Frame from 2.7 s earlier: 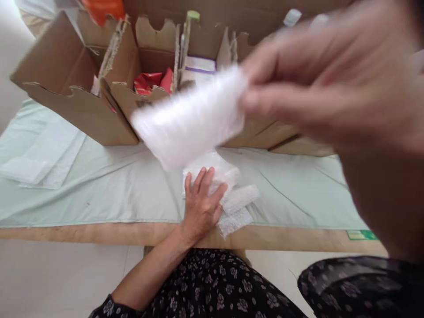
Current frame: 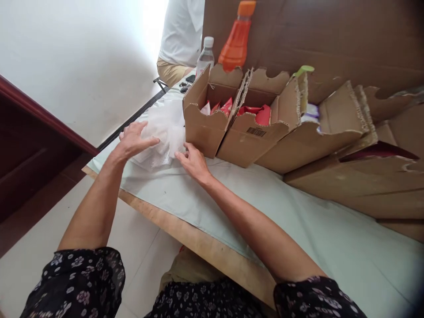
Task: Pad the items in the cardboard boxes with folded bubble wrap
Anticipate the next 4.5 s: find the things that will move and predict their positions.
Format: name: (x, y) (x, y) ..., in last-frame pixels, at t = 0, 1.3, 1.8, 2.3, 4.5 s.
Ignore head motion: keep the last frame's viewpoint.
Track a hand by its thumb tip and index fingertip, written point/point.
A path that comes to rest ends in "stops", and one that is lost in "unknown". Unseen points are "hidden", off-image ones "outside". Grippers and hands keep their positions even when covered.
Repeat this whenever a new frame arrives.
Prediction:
pile of bubble wrap pieces: (161, 141) hidden hidden hidden (156, 152)
cardboard box with white carton: outside outside outside outside (379, 267)
right hand: (175, 152)/(178, 145) (234, 234)/(230, 222) outside unknown

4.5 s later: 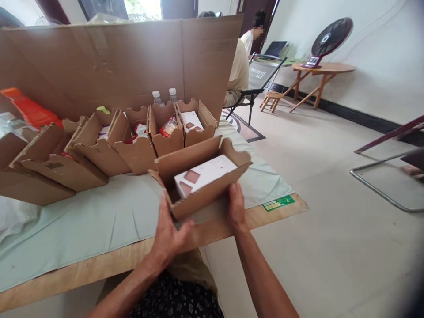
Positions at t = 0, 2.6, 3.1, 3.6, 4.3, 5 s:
large bubble wrap sheet: hidden outside outside outside (131, 215) (94, 240)
cardboard box with white carton: (202, 179) (181, 154) stops

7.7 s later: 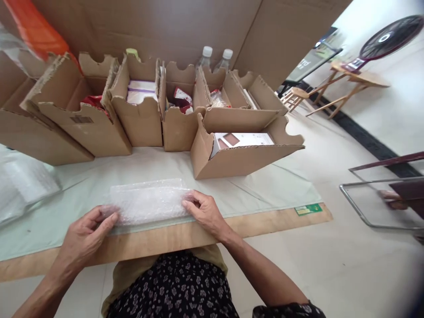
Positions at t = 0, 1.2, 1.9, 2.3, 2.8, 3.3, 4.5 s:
large bubble wrap sheet: (150, 203) (152, 198) (157, 202) (155, 198) (154, 195) (157, 196) (164, 217)
left hand: (119, 213)/(119, 211) (114, 200)/(110, 201) (153, 248)/(163, 234) (149, 222)/(155, 214) (144, 208)/(147, 199) (153, 216)/(156, 199) (169, 218)/(163, 208)
right hand: (183, 201)/(182, 203) (179, 199)/(180, 192) (172, 220)/(169, 213) (182, 225)/(176, 218) (168, 219)/(157, 217) (163, 205)/(155, 202) (175, 224)/(171, 207)

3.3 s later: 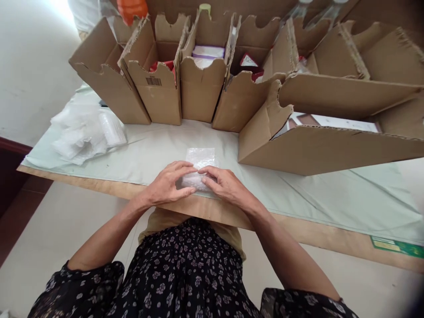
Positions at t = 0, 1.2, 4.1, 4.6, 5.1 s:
large bubble wrap sheet: (199, 170) (205, 188) (282, 119) (285, 128) (278, 133)
left hand: (193, 185)/(198, 172) (211, 190)/(204, 180) (218, 191)/(224, 190) stops
right hand: (202, 179)/(195, 175) (215, 198)/(213, 182) (278, 123)/(266, 118) (278, 121)/(271, 123) (280, 120)/(270, 125)

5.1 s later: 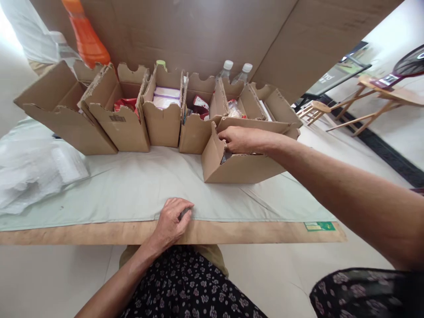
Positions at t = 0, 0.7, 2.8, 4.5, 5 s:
cardboard box with white carton: (250, 159) (257, 158) hidden (303, 127) (303, 127)
cardboard box with white carton: (274, 104) (274, 104) (274, 104) (357, 233) (246, 155)
left hand: (189, 209)/(195, 208) (223, 189)/(214, 158) (261, 234)/(273, 220) (249, 215)/(244, 183) (204, 195)/(194, 164)
right hand: (226, 145)/(220, 148) (269, 179)/(270, 168) unknown

